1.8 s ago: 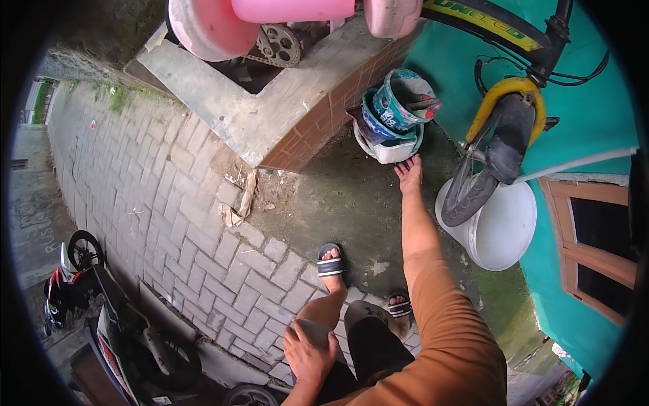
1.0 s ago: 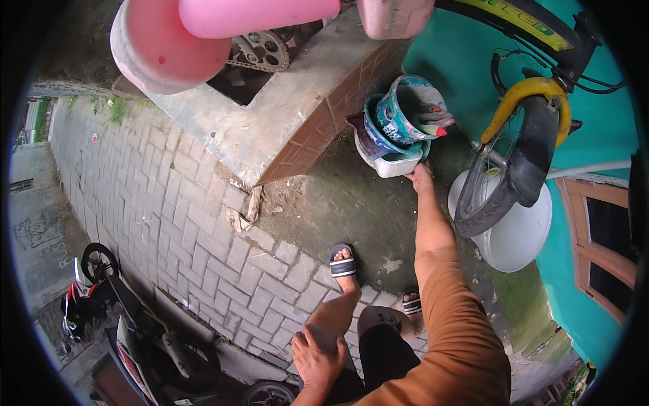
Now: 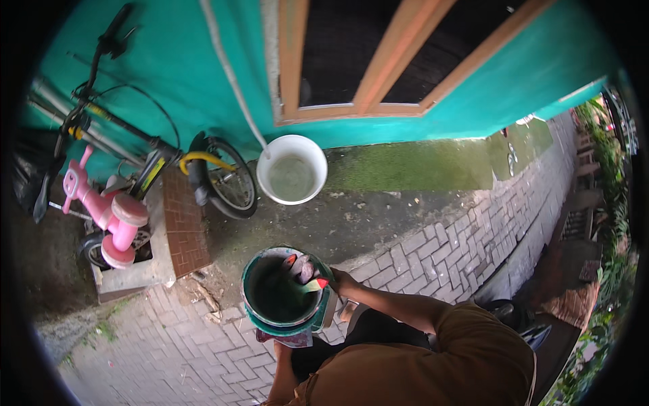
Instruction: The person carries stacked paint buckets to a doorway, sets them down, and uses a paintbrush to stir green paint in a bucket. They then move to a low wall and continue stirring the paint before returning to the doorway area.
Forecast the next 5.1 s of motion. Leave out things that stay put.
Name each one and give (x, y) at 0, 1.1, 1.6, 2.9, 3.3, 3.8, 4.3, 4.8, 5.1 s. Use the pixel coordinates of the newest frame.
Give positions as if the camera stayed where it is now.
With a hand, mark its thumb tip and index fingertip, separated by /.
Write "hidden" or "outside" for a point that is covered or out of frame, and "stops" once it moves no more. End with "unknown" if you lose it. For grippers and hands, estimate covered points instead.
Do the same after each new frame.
large paint-stained orange bucket: (304, 313) (511, 276) (537, 248) (563, 190) (567, 172) (563, 156) (559, 138) (555, 130) (553, 129)
small teal printed paint tub: (283, 287) (542, 252) (560, 235) (573, 178) (571, 160) (565, 145) (561, 129) (554, 121) (550, 120)
green and blue plastic bowl: (282, 323) (521, 255) (547, 233) (568, 180) (571, 162) (565, 147) (561, 130) (558, 123) (555, 122)
white rectangular plastic tray: (324, 313) (510, 281) (536, 253) (563, 194) (566, 176) (564, 160) (560, 142) (556, 133) (553, 133)
reddish plastic pouch: (284, 339) (512, 249) (542, 226) (566, 176) (570, 161) (564, 147) (562, 131) (560, 124) (557, 123)
wide pink-handled paintbrush: (304, 271) (539, 265) (556, 250) (572, 187) (568, 167) (564, 152) (559, 135) (549, 125) (546, 124)
left hand: (292, 330)/(283, 325) (420, 221)/(414, 226) (469, 190)/(463, 192) (538, 173)/(534, 173) (538, 170)/(534, 175) (548, 162)/(541, 162) (547, 159)/(541, 160) (552, 153)/(548, 155) (551, 156)/(548, 158)
right hand: (321, 280)/(321, 270) (514, 282)/(512, 281) (535, 258)/(533, 257) (562, 199)/(560, 201) (563, 178)/(560, 179) (560, 162)/(558, 163) (556, 145)/(554, 145) (549, 134)/(547, 133) (546, 133)/(544, 132)

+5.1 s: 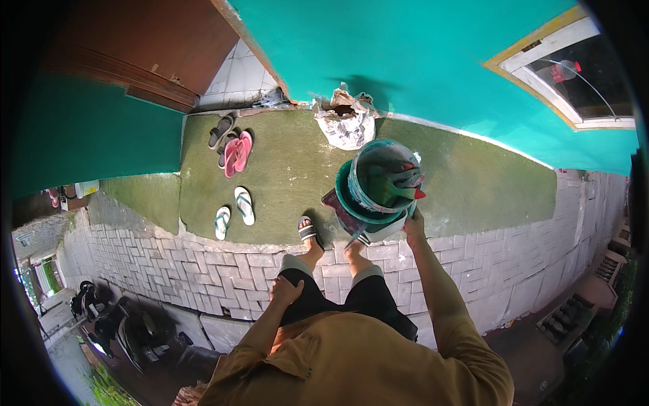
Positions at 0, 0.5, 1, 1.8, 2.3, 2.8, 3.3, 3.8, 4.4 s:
large paint-stained orange bucket: (379, 218) (319, 199) (285, 167) (291, 136) (298, 139) stops
small teal printed paint tub: (384, 178) (326, 165) (285, 135) (287, 112) (302, 111) (302, 112) (313, 113) (298, 112) (300, 138)
green and blue plastic bowl: (359, 205) (315, 197) (283, 171) (287, 136) (297, 131) (298, 123) stops
white rectangular plastic tray: (385, 229) (341, 216) (306, 184) (302, 148) stops
reddish plastic pouch: (345, 215) (278, 194) (247, 161) (263, 137) (276, 135) stops
wide pink-handled paintbrush: (406, 181) (373, 176) (332, 145) (317, 106) (331, 101) (325, 104) (317, 107) (309, 110) (316, 138)
left hand: (303, 283)/(278, 278) (305, 277)/(285, 274) (299, 267)/(280, 266) (281, 215)/(258, 222) (280, 193)/(258, 198) (281, 151)/(268, 145) (320, 92)/(304, 90) (283, 110)/(280, 108) (284, 155)/(277, 141)
right hand: (403, 208)/(404, 201) (365, 199)/(367, 193) (331, 170)/(335, 165) (320, 139)/(326, 135) (324, 137)/(328, 134) (322, 153)/(327, 151) (333, 164)/(333, 160) (341, 164)/(340, 162) (342, 148)/(343, 137)

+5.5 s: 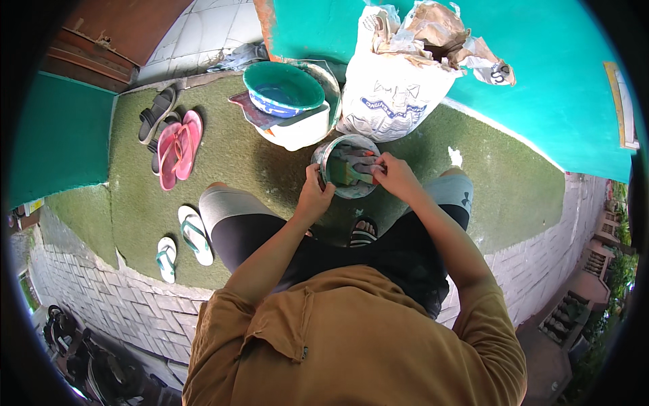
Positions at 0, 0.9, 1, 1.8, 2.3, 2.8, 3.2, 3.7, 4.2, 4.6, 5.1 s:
green and blue plastic bowl: (283, 88) (283, 88) (283, 88) (283, 88) (283, 88) (283, 88) (283, 88) (283, 88) (283, 88) (283, 87) (268, 63)
reddish plastic pouch: (253, 112) (253, 112) (253, 112) (253, 112) (253, 112) (253, 112) (253, 112) (253, 112) (253, 112) (262, 118) (275, 101)
wide pink-handled paintbrush: (367, 167) (368, 171) (367, 172) (352, 163) (362, 165) (356, 166) (357, 167) (362, 164) (361, 167) (353, 173) (361, 173)
left hand: (331, 183)/(320, 167) (321, 187)/(308, 182) (321, 187)/(309, 182) (323, 185)/(311, 182) (316, 168)/(316, 161) (336, 172)/(332, 163) (336, 171)/(328, 161) (298, 157)/(296, 161) (251, 112)/(245, 127) (259, 85)/(232, 103) (241, 84)/(245, 86)
right hand: (373, 170)/(380, 165) (395, 173)/(396, 168) (390, 175)/(392, 169) (375, 157)/(383, 158) (410, 151)/(407, 167) (398, 163)/(400, 169) (391, 175)/(397, 176) (385, 182)/(385, 171) (385, 183)/(382, 170) (377, 187)/(375, 175) (382, 186)/(381, 175)

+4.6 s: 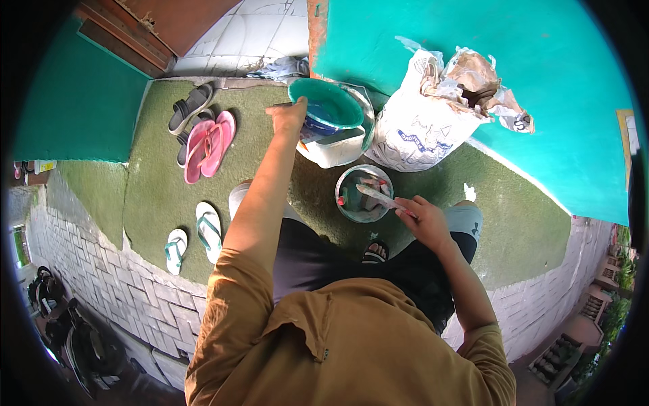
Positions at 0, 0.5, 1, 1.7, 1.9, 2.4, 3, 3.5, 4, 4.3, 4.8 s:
green and blue plastic bowl: (326, 106) (320, 81) (235, 91) (238, 127) (227, 132) (235, 123) (237, 123) (264, 144) (273, 148) stops
white rectangular plastic tray: (333, 148) (333, 148) (333, 148) (335, 126) (332, 123) (429, 197) (440, 177) stops
reddish plastic pouch: (309, 132) (325, 120) (268, 117) (277, 138) (267, 138) (271, 136) (266, 138) (265, 179) (277, 181) stops
green-stained white paintbrush: hidden hidden (326, 99) (326, 99) (326, 99) (326, 99) (326, 99) (326, 99) (326, 99) (341, 102) (317, 96)
left hand: (304, 99)/(274, 111) (290, 95)/(292, 97) (222, 124)/(227, 115) (234, 161)/(234, 156) (227, 161)/(229, 160) (239, 151)/(237, 148) (232, 149)/(235, 148) (256, 165)/(254, 170) (313, 107)/(305, 109) (337, 99)/(325, 100) (272, 93)/(274, 101)
right hand: (401, 213)/(401, 202) (405, 213)/(406, 203) (395, 210)/(394, 199) (353, 157)/(353, 145) (367, 169)/(369, 161) (469, 240)/(473, 228) (440, 199)/(446, 197) (426, 196)/(429, 190) (466, 206)/(467, 204) (463, 213)/(465, 210) (456, 200)/(458, 197)

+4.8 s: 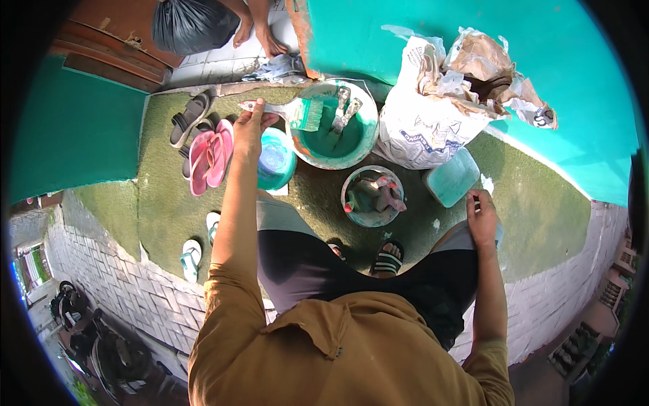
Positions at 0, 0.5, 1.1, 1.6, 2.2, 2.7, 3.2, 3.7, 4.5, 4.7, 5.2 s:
large paint-stained orange bucket: (332, 124) (332, 124) (332, 124) (336, 124) (335, 123) (331, 119) (322, 136) (326, 164) (323, 182) (329, 183) (333, 185)
green-stained white paintbrush: (292, 112) (318, 149) (340, 152) (321, 161) (339, 159) (351, 157) (344, 174) (358, 186) (362, 192) (371, 194) (386, 197)
left hand: (263, 100)/(267, 107) (334, 146)/(332, 134) (335, 168)/(325, 155) (308, 153)/(311, 151) (319, 149)/(313, 150) (309, 148)/(301, 143) (296, 163)/(291, 163) (292, 191)/(286, 187) (297, 221)/(285, 205) (300, 222)/(288, 206) (308, 223)/(300, 216)
right hand: (471, 198)/(473, 194) (394, 185)/(392, 178) (367, 154)/(371, 152) (355, 141)/(345, 134) (378, 154)/(379, 150) (383, 157)/(381, 150) (374, 154)/(373, 150) (396, 164)/(388, 163) (392, 172)/(380, 174) (393, 175)/(381, 177) (397, 173)/(384, 177)

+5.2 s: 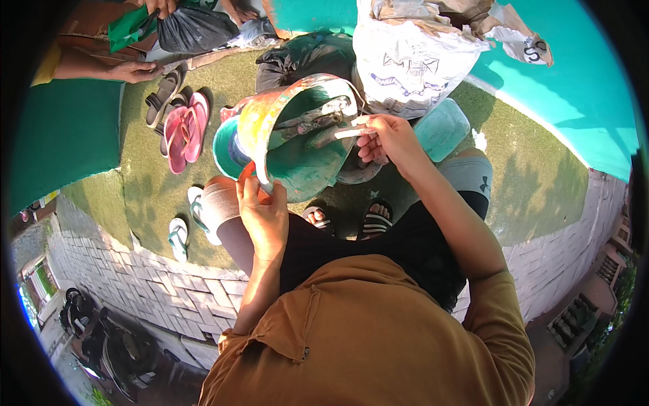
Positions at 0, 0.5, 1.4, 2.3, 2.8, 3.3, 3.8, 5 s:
green-stained white paintbrush: (338, 134) (345, 132) (346, 129) (344, 128) (337, 127) (339, 133) (328, 123) (306, 139)
left hand: (276, 183)/(267, 176) (288, 185)/(279, 173) (293, 187)/(283, 173) (296, 189)/(290, 188) (281, 181)/(275, 178) (259, 176)/(250, 170) (252, 179)/(246, 173) (268, 177)/(263, 171)
right hand: (372, 122)/(359, 128) (377, 122)/(366, 127) (377, 116)/(364, 123) (373, 116)/(361, 123) (373, 113)/(361, 120) (378, 128)/(366, 125) (384, 135)/(371, 132) (333, 135)/(328, 118)

